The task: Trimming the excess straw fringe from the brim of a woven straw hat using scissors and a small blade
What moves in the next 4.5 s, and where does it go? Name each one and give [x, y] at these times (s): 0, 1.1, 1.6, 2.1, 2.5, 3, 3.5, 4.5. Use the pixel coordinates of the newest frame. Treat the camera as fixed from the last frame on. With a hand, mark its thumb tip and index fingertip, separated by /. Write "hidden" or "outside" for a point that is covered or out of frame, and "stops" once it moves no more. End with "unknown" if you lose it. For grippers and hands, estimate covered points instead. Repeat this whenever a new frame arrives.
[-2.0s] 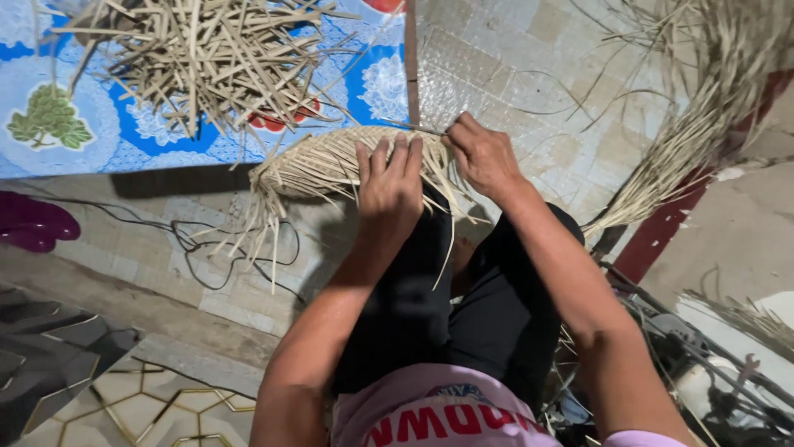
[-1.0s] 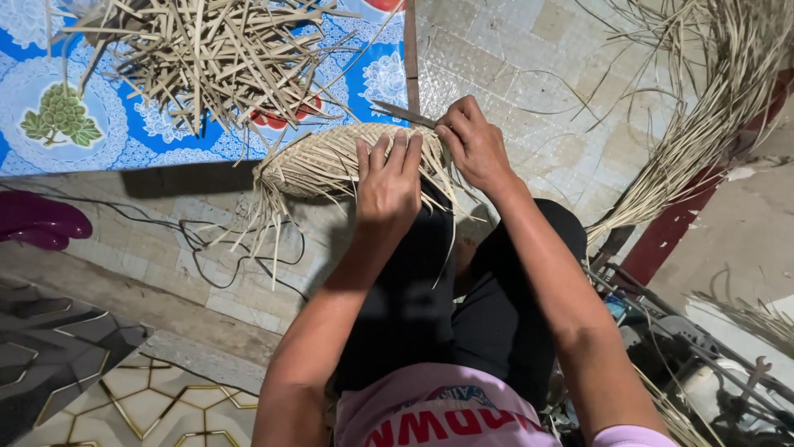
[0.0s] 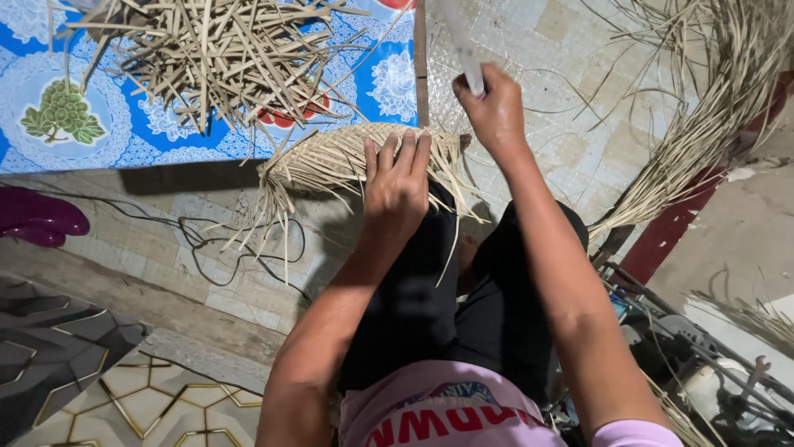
woven straw hat: [354, 158] [510, 202] [562, 303] [516, 357] [492, 314] [483, 306] [482, 308] [504, 279]
knife with purple handle: [469, 65] [504, 259] [481, 406] outside [471, 384] [414, 381] [398, 362] [406, 355]
left hand: [423, 167]/[423, 132] [489, 257]/[490, 259] [462, 367]/[460, 369] [425, 415]/[418, 420] [400, 351]/[404, 345] [388, 327]/[390, 321] [389, 335]/[390, 334] [389, 329]/[389, 325]
right hand: [454, 91]/[462, 91] [515, 260]/[513, 252] [483, 403]/[483, 396] outside [466, 412]/[471, 390] [424, 403]/[420, 381] [417, 385]/[407, 365] [420, 377]/[408, 354]

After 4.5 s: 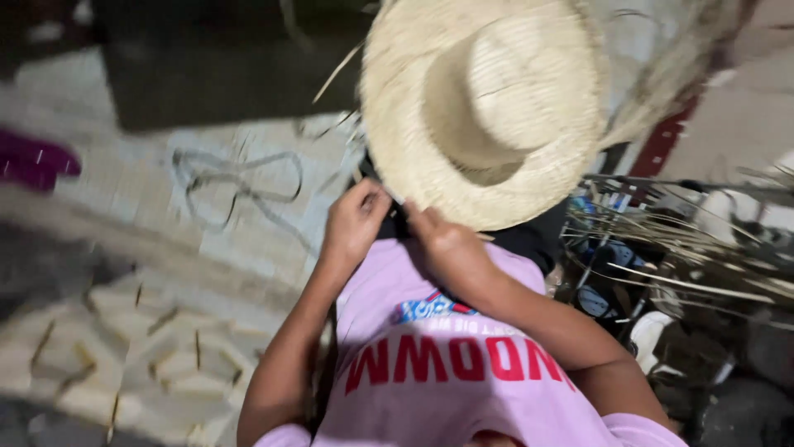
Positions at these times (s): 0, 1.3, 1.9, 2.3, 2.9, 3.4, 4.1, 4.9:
woven straw hat: [484, 102] [489, 100] [479, 96] [477, 97] [485, 87] [487, 89] [472, 97] [467, 105]
knife with purple handle: [404, 207] [402, 201] [434, 182] [471, 160] [526, 153] [529, 148] [460, 187] [421, 208]
left hand: [386, 202]/[385, 203] [353, 191]/[354, 192] [286, 16]/outside [352, 135]/[350, 116] [426, 160]/[429, 152] [431, 166]/[434, 156] [327, 88]/[324, 73] [343, 100]/[340, 79]
right hand: [420, 235]/[406, 203] [420, 228]/[415, 201] [446, 216]/[447, 207] [464, 200]/[465, 198] [504, 180]/[508, 176] [510, 175]/[514, 172] [453, 226]/[452, 213] [433, 235]/[436, 227]

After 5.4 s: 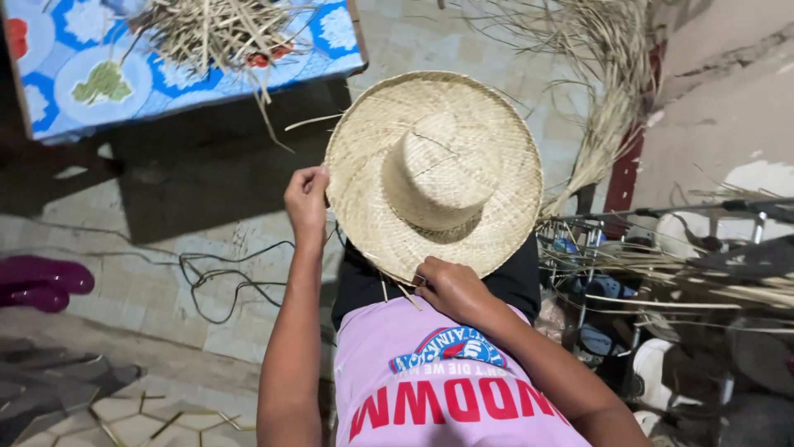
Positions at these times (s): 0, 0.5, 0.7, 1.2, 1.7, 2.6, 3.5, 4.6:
woven straw hat: [434, 174] [437, 170] [427, 171] [434, 166] [434, 169] [441, 178] [439, 180] [473, 176]
knife with purple handle: [412, 263] [415, 257] [404, 230] [379, 190] [373, 177] [361, 179] [353, 160] [368, 160]
left hand: [322, 170]/[320, 167] [322, 169]/[321, 166] [315, 171]/[314, 166] [322, 169]/[321, 167] [331, 175]/[331, 165] [357, 187]/[353, 192] [362, 187]/[362, 186] [393, 181]/[395, 180]
right hand: [420, 292]/[423, 283] [427, 282]/[428, 269] [413, 256]/[410, 233] [383, 204]/[379, 194] [388, 188]/[375, 173] [387, 188]/[391, 193] [375, 179]/[359, 153] [392, 176]/[376, 160]

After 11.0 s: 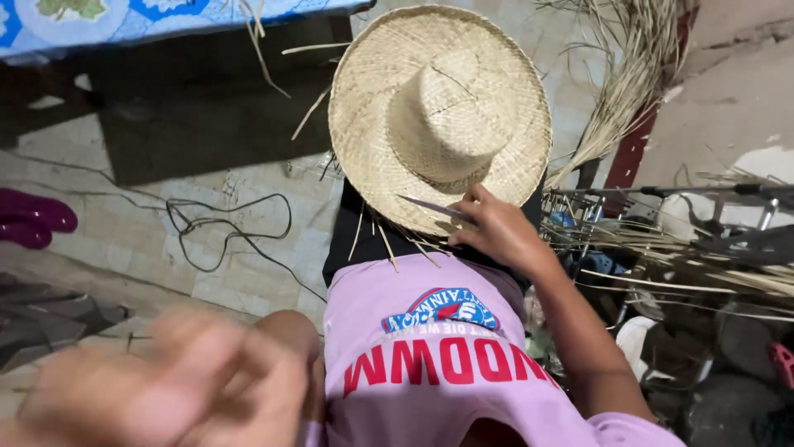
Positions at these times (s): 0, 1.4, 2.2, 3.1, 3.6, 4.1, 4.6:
woven straw hat: [440, 119] [442, 93] [456, 100] [463, 99] [468, 99] stops
knife with purple handle: [449, 212] [507, 153] [484, 193] [483, 191] [486, 189] stops
left hand: [141, 363]/[142, 374] [445, 151]/[441, 167] [470, 182]/[471, 179] [464, 186]/[468, 180] [480, 181]/[476, 194] [481, 181]/[479, 193] [483, 185]/[481, 202]
right hand: [454, 240]/[453, 215] [496, 173]/[497, 171] [491, 199]/[489, 156] [486, 199]/[480, 167] [488, 196]/[483, 161] [494, 194]/[489, 161] [495, 194]/[491, 162]

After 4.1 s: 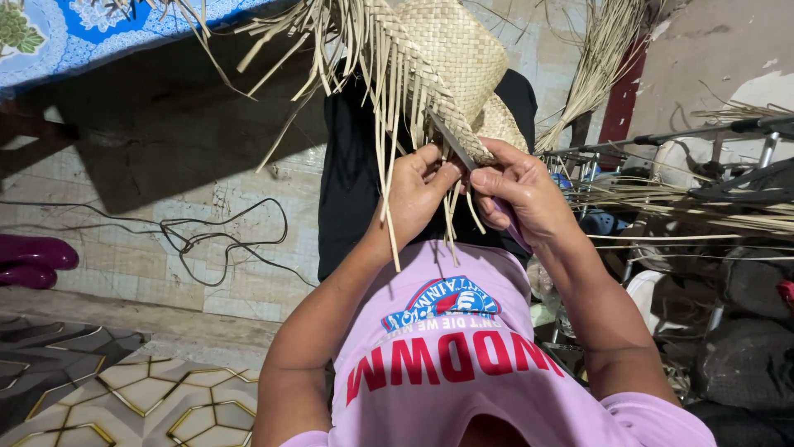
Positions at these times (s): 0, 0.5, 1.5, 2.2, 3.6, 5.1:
woven straw hat: [444, 75] [439, 73] [446, 63] [446, 76] [451, 82] [459, 94]
knife with purple handle: [469, 164] [471, 165] [516, 214] [513, 217] [523, 244] [529, 243]
left hand: [461, 164]/[460, 177] [465, 167]/[465, 185] [414, 193]/[427, 204] [463, 167]/[447, 173] [479, 297]/[485, 300] [487, 180]/[475, 192]
right hand: [476, 176]/[468, 140] [478, 175]/[470, 142] [495, 171]/[482, 143] [496, 189]/[486, 156] [503, 184]/[497, 153] [516, 211]/[506, 177]

